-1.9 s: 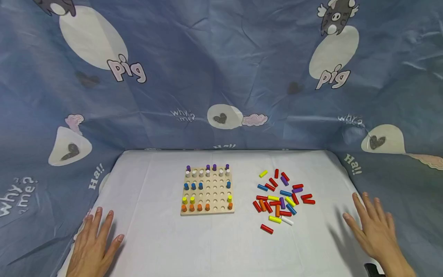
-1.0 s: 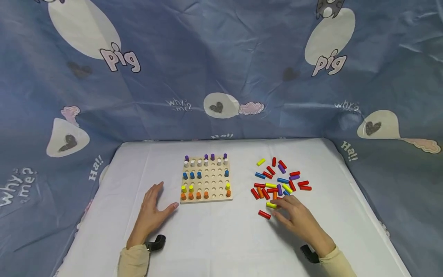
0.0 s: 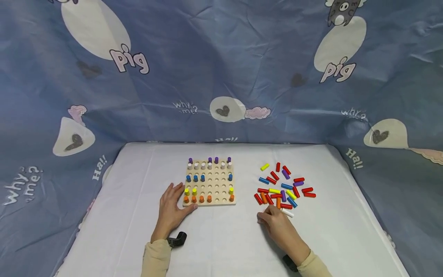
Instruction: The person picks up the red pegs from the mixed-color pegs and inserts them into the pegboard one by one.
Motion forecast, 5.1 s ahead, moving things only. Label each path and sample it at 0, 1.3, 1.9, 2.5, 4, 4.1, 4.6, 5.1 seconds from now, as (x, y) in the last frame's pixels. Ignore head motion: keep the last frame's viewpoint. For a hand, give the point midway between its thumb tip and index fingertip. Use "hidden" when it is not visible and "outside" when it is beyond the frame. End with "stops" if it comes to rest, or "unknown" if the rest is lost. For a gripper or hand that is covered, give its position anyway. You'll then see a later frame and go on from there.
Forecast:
red cylindrical peg: hidden (243, 192) (222, 183) (203, 181) (191, 182) (189, 184) hidden hidden
right hand: (254, 220) (241, 191) (220, 182) (200, 179) (184, 181) (183, 182) (179, 184) (179, 185)

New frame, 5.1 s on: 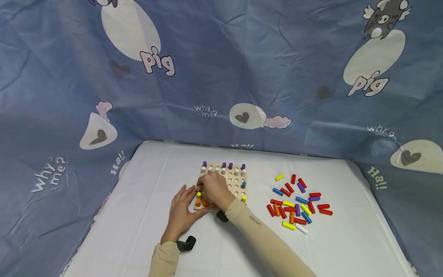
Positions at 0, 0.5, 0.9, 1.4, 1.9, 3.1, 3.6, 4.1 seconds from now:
red cylindrical peg: (271, 210) (271, 210) (271, 210) (271, 210) (271, 210) (269, 206) (264, 204) (255, 194)
right hand: (193, 187) (193, 187) (191, 186) (221, 173) (263, 191) (262, 208) (261, 202) (252, 194)

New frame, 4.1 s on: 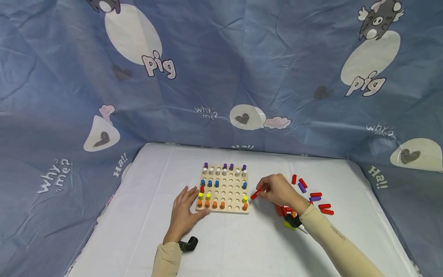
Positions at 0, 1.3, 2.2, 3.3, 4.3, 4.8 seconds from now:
red cylindrical peg: (256, 194) (228, 184) (214, 187) (210, 190) hidden hidden
right hand: (253, 194) (225, 184) (210, 187) (205, 188) stops

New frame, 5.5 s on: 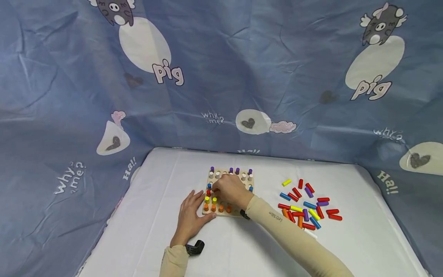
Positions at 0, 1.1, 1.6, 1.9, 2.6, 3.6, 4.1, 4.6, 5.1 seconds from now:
red cylindrical peg: (284, 207) (284, 207) (281, 204) (281, 205) (276, 196) (258, 187) (242, 188) (232, 191) (225, 195)
right hand: (208, 193) (263, 193) (272, 207) (272, 208) (270, 196) (255, 187) (239, 188) (228, 190) (220, 193)

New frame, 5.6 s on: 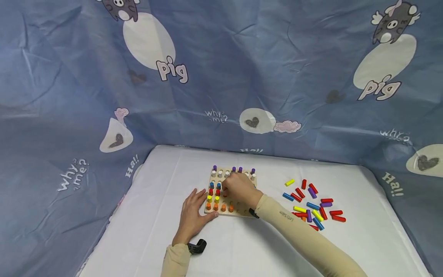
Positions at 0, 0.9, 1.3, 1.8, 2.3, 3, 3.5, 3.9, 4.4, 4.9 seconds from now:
right hand: (219, 193) (218, 193) (218, 194) (216, 195) (222, 191) (282, 190) (285, 196) (286, 196) (288, 194) (291, 188)

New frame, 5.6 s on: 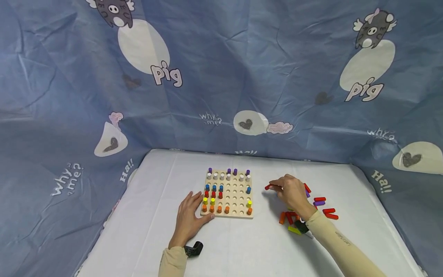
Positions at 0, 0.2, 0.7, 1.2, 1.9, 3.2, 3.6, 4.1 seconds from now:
red cylindrical peg: (269, 187) (263, 186) (248, 186) (235, 194) (230, 197) hidden hidden hidden
right hand: (266, 185) (259, 184) (245, 184) (232, 192) (228, 194) (223, 196) stops

